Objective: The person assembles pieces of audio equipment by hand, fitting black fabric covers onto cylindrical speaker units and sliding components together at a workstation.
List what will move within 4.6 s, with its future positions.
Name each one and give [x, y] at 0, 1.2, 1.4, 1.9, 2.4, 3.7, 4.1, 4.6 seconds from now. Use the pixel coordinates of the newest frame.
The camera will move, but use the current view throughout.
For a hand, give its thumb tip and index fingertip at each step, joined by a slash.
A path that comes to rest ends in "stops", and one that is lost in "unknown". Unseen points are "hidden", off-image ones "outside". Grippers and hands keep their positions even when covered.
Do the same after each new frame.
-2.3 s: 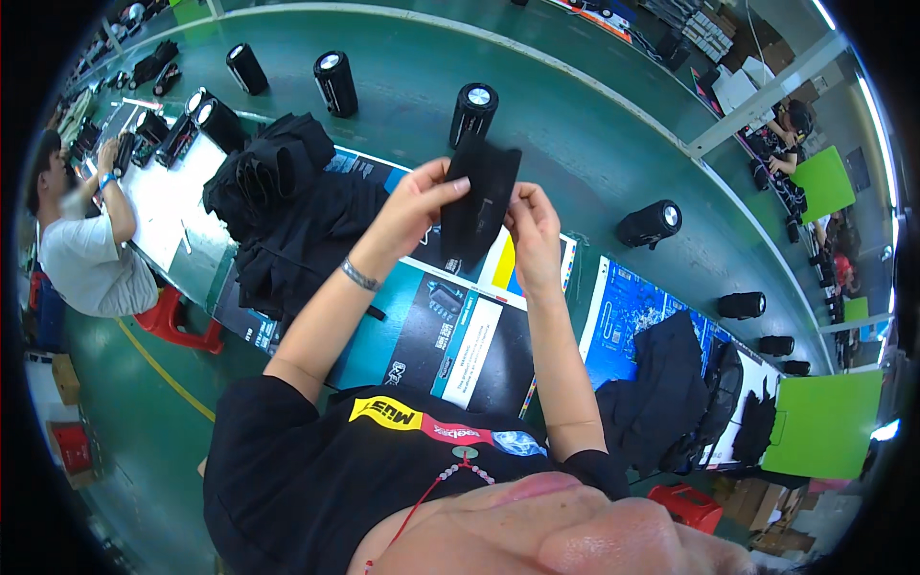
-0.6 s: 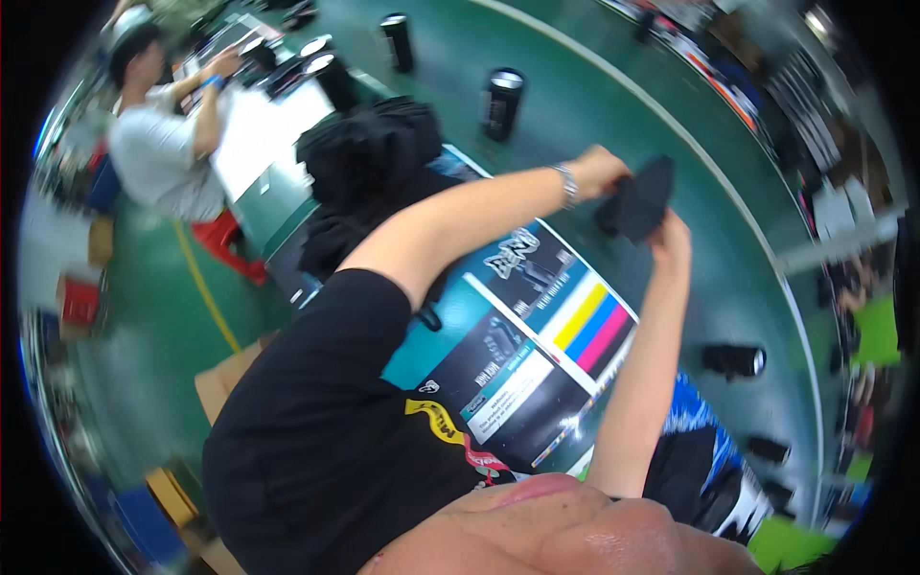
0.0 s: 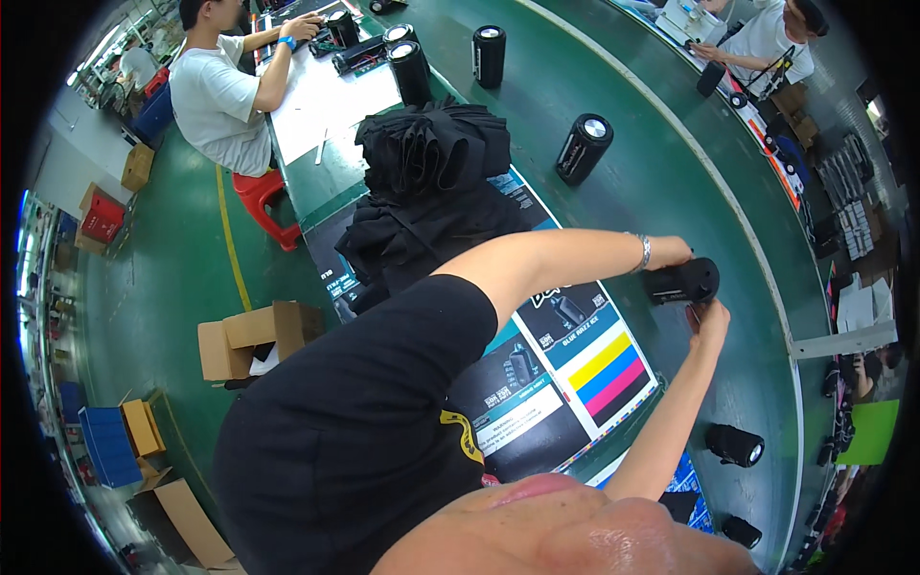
black cylindrical speaker: [680, 282] [700, 308] [701, 306] [719, 337] [718, 352] [710, 373] [717, 376] [715, 410]
black fabric cover: [686, 280] [697, 307] [697, 305] [723, 316] [730, 341] [705, 372] [710, 377] [711, 396]
left hand: [694, 264]/[692, 271] [729, 300]/[721, 288] [710, 248]/[709, 265] [734, 293]/[736, 281] [739, 332]/[737, 314] [696, 332]/[693, 330] [516, 279]/[523, 246] [569, 277]/[574, 276]
right hand: [708, 294]/[698, 291] [685, 322]/[686, 327] [710, 340]/[694, 325] [696, 310]/[730, 322] [711, 321]/[723, 326] [710, 351]/[730, 369] [715, 357]/[729, 362] [640, 355]/[652, 335]

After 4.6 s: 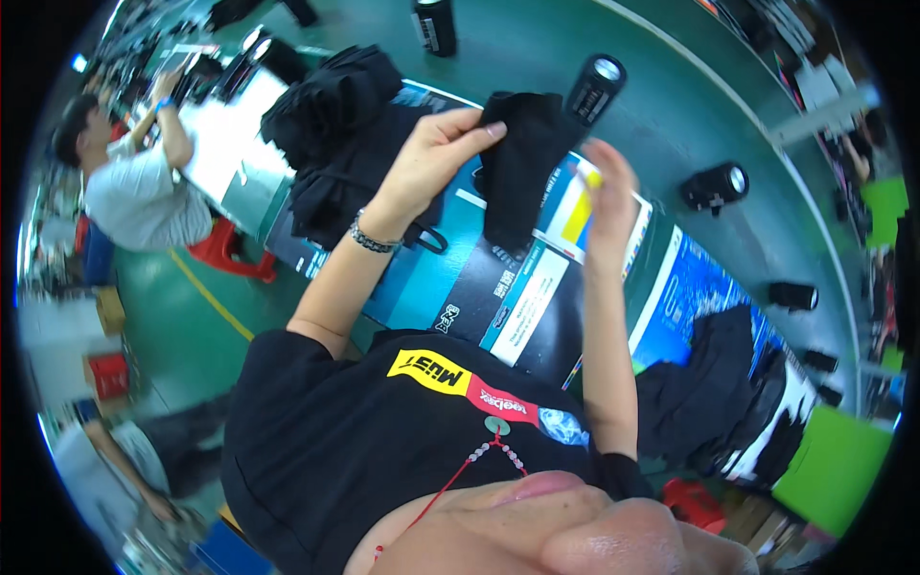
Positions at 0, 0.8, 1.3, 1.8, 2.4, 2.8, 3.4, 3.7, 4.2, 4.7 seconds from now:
black cylindrical speaker: [595, 89] [595, 89] [595, 89] [595, 89] [595, 89] [595, 89] [595, 89] [595, 89] [681, 170] [692, 178]
black fabric cover: [520, 161] [491, 201] [511, 193] [533, 279] [530, 282] [526, 287] [683, 157] [692, 149] [684, 164] [681, 180]
left hand: [495, 134]/[502, 133] [492, 211]/[510, 192] [511, 173]/[520, 161] [515, 267]/[528, 266] [509, 273]/[523, 280] [507, 256]/[520, 257] [684, 128]/[683, 120] [685, 122]/[687, 129] [710, 142]/[705, 154] [698, 130]/[700, 137]
right hand: [613, 177]/[616, 154] [546, 216]/[536, 208] [554, 211]/[541, 202] [557, 233]/[543, 228] [534, 245]/[529, 237] [544, 260]/[540, 249] [719, 160]/[724, 163] [719, 146]/[715, 145] [706, 162]/[701, 165] [703, 184]/[701, 188]

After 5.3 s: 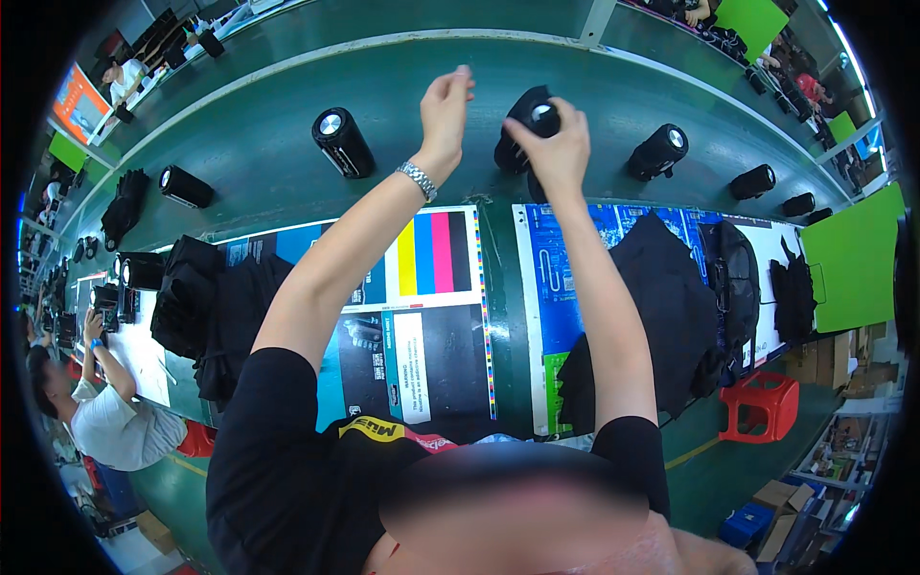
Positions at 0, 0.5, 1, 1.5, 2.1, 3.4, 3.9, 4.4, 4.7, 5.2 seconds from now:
black cylindrical speaker: [528, 132] [525, 139] [545, 132] [552, 132] [582, 133] [675, 158] stops
black fabric cover: [523, 122] [520, 138] [533, 129] [542, 122] [564, 115] [594, 149] hidden hidden hidden hidden
black fabric cover: [538, 184] [541, 200] [548, 195] [554, 195] hidden [609, 180] [504, 208] [433, 228] [434, 240] [438, 262]
left hand: [464, 71]/[473, 75] [535, 100]/[521, 116] [540, 93]/[531, 91] [552, 95]/[544, 93] [560, 90]/[555, 91] [552, 104]/[565, 120] [497, 201]/[498, 198] [366, 236]/[374, 233] [404, 224]/[424, 208] [402, 215]/[418, 226]
right hand: [511, 123]/[549, 102] [519, 128]/[549, 128] [528, 122]/[547, 130] [540, 119]/[560, 130] [548, 120]/[573, 119] [639, 129]/[630, 144] [556, 119]/[489, 131] [458, 212]/[453, 202] [462, 239]/[466, 229] [449, 263]/[440, 250]

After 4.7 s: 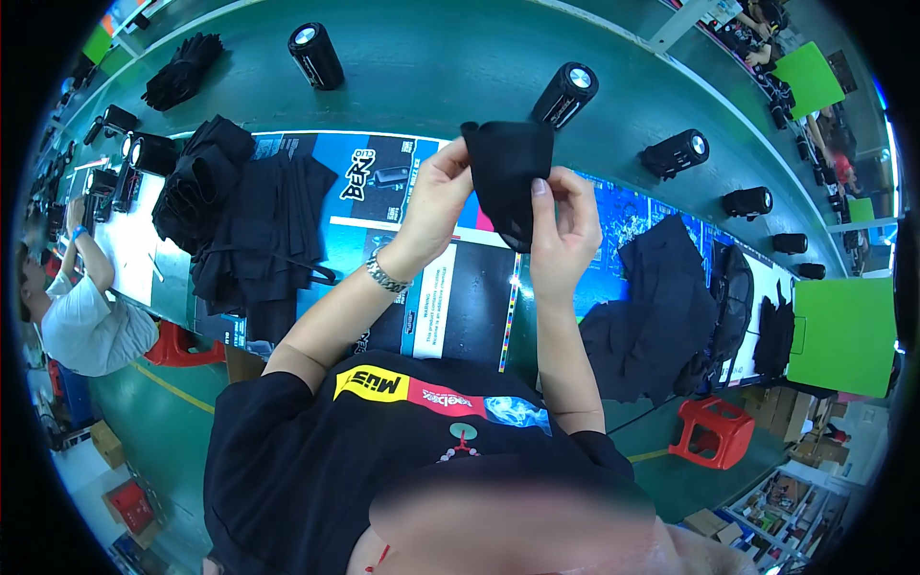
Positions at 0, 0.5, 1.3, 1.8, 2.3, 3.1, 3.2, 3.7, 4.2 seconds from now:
black cylindrical speaker: [565, 96] [565, 96] [565, 96] [565, 96] [560, 123] [578, 132] [584, 133] [621, 97] [581, 111]
black fabric cover: [509, 175] [523, 201] [613, 111] [552, 102] [560, 116] [568, 139] [571, 139] [618, 86] [582, 106]
left hand: [484, 152]/[503, 144] [488, 143]/[497, 158] [595, 77]/[588, 73] [537, 77]/[536, 88] [570, 79]/[568, 96] [555, 107]/[554, 106] [561, 86]/[567, 94] [540, 45]/[552, 53] [579, 84]/[568, 86]
right hand: [540, 182]/[546, 174] [521, 200]/[515, 185] [642, 102]/[641, 100] [576, 88]/[573, 97] [579, 112]/[575, 117] [586, 142]/[584, 142] [591, 146]/[590, 145] [620, 99]/[617, 92] [560, 106]/[596, 95]

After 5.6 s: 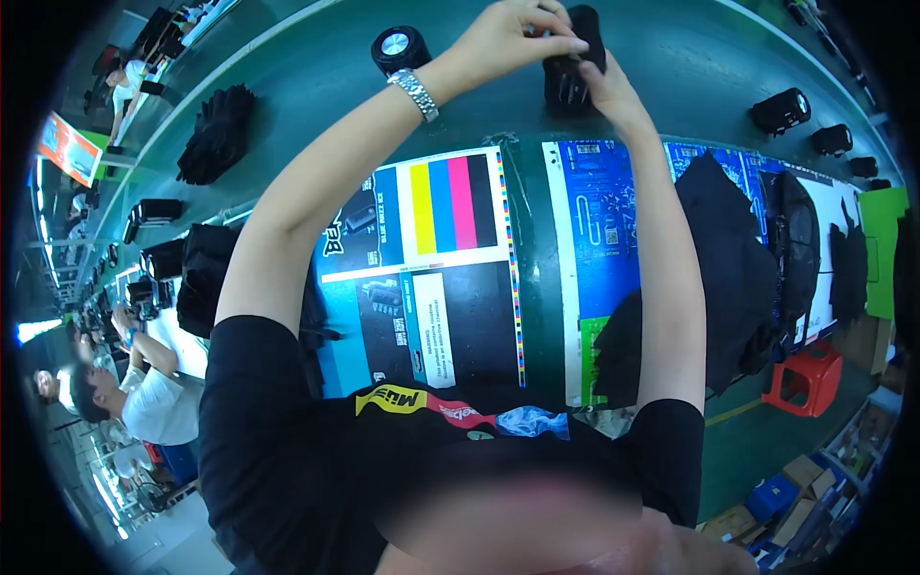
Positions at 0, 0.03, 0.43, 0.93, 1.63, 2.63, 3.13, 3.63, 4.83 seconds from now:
black cylindrical speaker: [572, 69] [575, 71] [590, 81] [621, 78] [746, 108] stops
black fabric cover: [578, 46] [579, 49] [591, 86] [586, 95] [573, 117] hidden hidden hidden hidden
black fabric cover: hidden hidden hidden hidden [280, 255] [389, 229] [405, 214] [406, 215] [357, 187]
bundle of black fabric covers: [216, 134] [216, 134] [216, 134] [216, 134] [216, 134] [264, 100] [233, 200] [221, 320] [206, 341]
left hand: [584, 40]/[575, 40] [587, 40]/[580, 38] [562, 19]/[603, 43] [562, 70]/[560, 74] [279, 260]/[269, 257] [265, 127]/[248, 100] [93, 284]/[66, 281] [229, 363]/[203, 351] [334, 153]/[352, 154]
right hand: [581, 56]/[580, 41] [604, 58]/[586, 39] [629, 38]/[597, 35] [596, 50]/[635, 38] [452, 136]/[476, 98] [383, 203]/[384, 195] [400, 182]/[396, 168] [400, 180]/[395, 167] [534, 158]/[528, 148]

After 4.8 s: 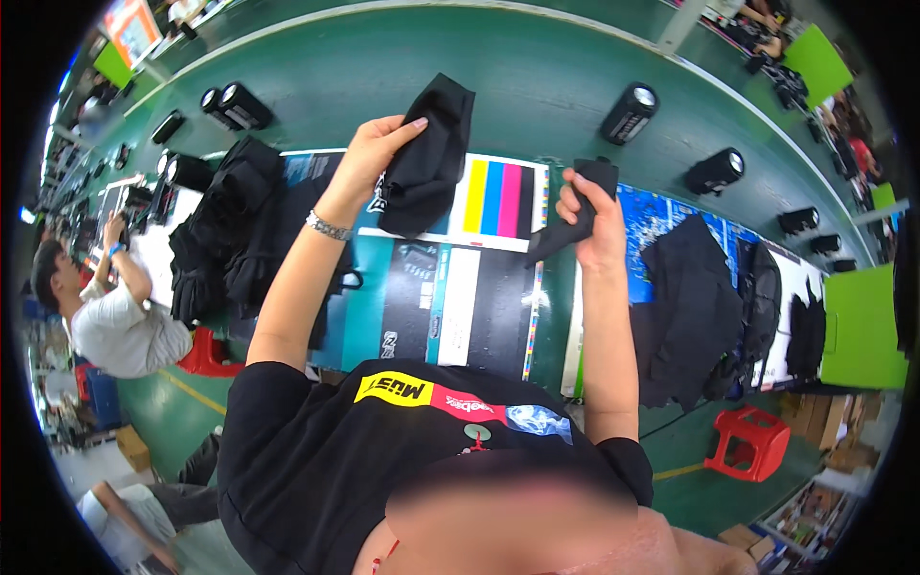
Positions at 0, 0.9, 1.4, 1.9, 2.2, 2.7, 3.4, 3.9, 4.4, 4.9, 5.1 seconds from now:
black cylindrical speaker: [628, 114] [628, 114] [628, 114] [628, 114] [628, 114] [628, 114] [628, 114] [616, 150] [616, 141] [593, 96] [605, 108]
black fabric cover: [427, 155] [427, 212] [538, 174] [626, 181] [683, 168] [667, 122] [598, 116] [620, 143] [606, 148] [598, 90] [604, 89]
black fabric cover: [578, 208] [457, 238] [546, 241] [650, 234] [720, 193] [706, 125] [635, 159] [647, 183] [632, 208] [607, 172] [618, 152]
black fabric cover: hidden [389, 264] [447, 241] stops
left hand: [422, 119]/[432, 127] [428, 208]/[405, 204] [528, 140]/[537, 142] [632, 145]/[644, 155] [668, 137]/[675, 142] [653, 93]/[655, 94] [577, 105]/[573, 115] [618, 112]/[615, 129] [603, 122]/[601, 108] [536, 53]/[581, 55] [522, 52]/[541, 62]
right hand: [582, 174]/[577, 167] [448, 186]/[445, 184] [553, 175]/[554, 156] [647, 178]/[652, 161] [712, 165]/[708, 162] [694, 113]/[694, 115] [625, 120]/[625, 125] [639, 143]/[635, 149] [630, 149]/[634, 153] [636, 113]/[620, 120] [610, 97]/[629, 90]

